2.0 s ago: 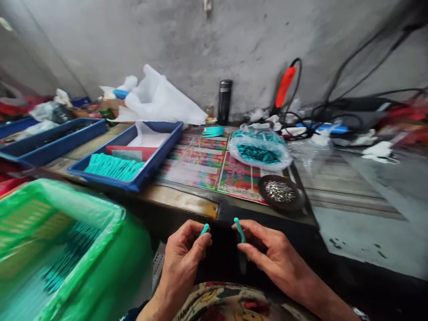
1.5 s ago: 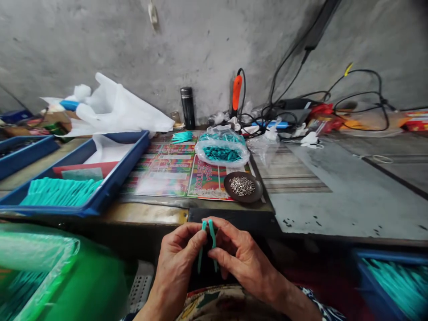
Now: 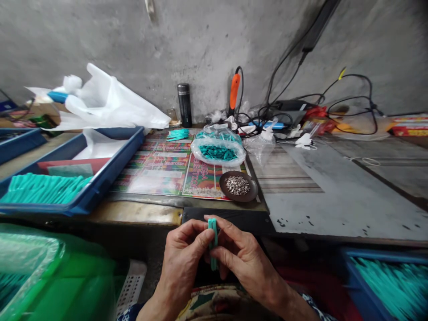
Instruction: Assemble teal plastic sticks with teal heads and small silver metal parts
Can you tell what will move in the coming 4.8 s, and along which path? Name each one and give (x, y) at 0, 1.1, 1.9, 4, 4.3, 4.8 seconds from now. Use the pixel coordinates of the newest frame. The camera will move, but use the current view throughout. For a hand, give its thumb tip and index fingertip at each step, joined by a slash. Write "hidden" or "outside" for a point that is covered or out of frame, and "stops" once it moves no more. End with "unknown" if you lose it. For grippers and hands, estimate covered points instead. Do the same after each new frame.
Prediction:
teal plastic stick: (211, 243) (211, 213) (207, 183) hidden (203, 214) (215, 231)
teal plastic stick: (215, 243) (215, 213) (211, 183) hidden (204, 217) (217, 234)
teal plastic head: hidden hidden hidden (236, 153) (243, 186) (245, 217)
left hand: (216, 229)/(215, 236) (218, 200)/(215, 204) (216, 172)/(211, 177) unknown
right hand: (208, 247)/(201, 217) (206, 215)/(199, 192) (204, 187)/(197, 170) (228, 155)/(228, 156) (239, 188)/(238, 183) (243, 217)/(241, 214)

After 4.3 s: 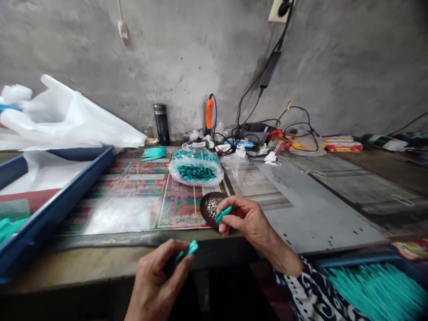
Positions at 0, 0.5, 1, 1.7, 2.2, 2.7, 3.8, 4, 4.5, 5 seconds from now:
teal plastic stick: (181, 255) (197, 276) (197, 287) (207, 289) (210, 281) (208, 286) (203, 316) outside outside (209, 314)
teal plastic stick: (183, 259) (199, 280) (199, 291) (209, 293) (212, 286) (209, 289) (205, 320) outside outside (210, 316)
teal plastic head: (223, 214) (228, 253) (227, 264) (221, 275) (220, 274) (218, 274) (221, 303) (222, 311) (223, 318) (222, 304)
left hand: (192, 253)/(192, 253) (205, 278)/(208, 280) (205, 288)/(208, 291) (205, 291)/(211, 286) (204, 289)/(210, 281) (203, 292)/(208, 286) (211, 313)/(214, 312) (213, 320)/(214, 317) outside (212, 307)/(217, 305)
right hand: (220, 216)/(218, 210) (227, 254)/(224, 248) (226, 263)/(224, 261) (222, 262)/(226, 280) (218, 259)/(226, 280) (216, 256)/(226, 279) (218, 307)/(215, 308) (217, 316)/(215, 315) (218, 320)/outside (217, 307)/(215, 306)

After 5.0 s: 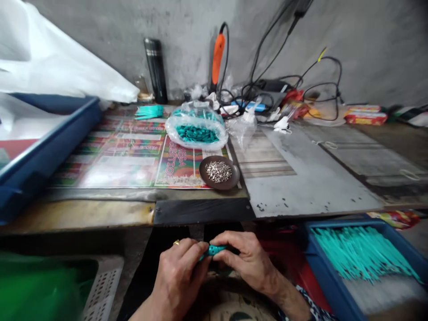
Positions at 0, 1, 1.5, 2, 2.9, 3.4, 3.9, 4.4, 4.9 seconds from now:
teal plastic stick: (203, 256) (183, 224) (185, 231) hidden hidden hidden hidden (188, 214) (183, 226)
teal plastic stick: (205, 258) (184, 227) (187, 233) hidden hidden hidden hidden (189, 216) (184, 229)
teal plastic head: (216, 250) (200, 213) (203, 219) (205, 225) (209, 237) (212, 230) (215, 223) (196, 209) (198, 216)
left hand: (207, 251)/(211, 250) (189, 221)/(192, 218) (194, 224)/(194, 224) (192, 239)/(202, 240) (202, 239)/(205, 238) (201, 239)/(205, 234) (206, 228)/(210, 223) (187, 215)/(188, 212) (189, 220)/(191, 220)
right hand: (212, 252)/(209, 250) (228, 186)/(225, 180) (226, 189)/(226, 195) (211, 222)/(209, 231) (213, 231)/(211, 240) (216, 243)/(202, 239) (217, 211)/(215, 215) (221, 186)/(218, 185) (221, 189)/(222, 195)

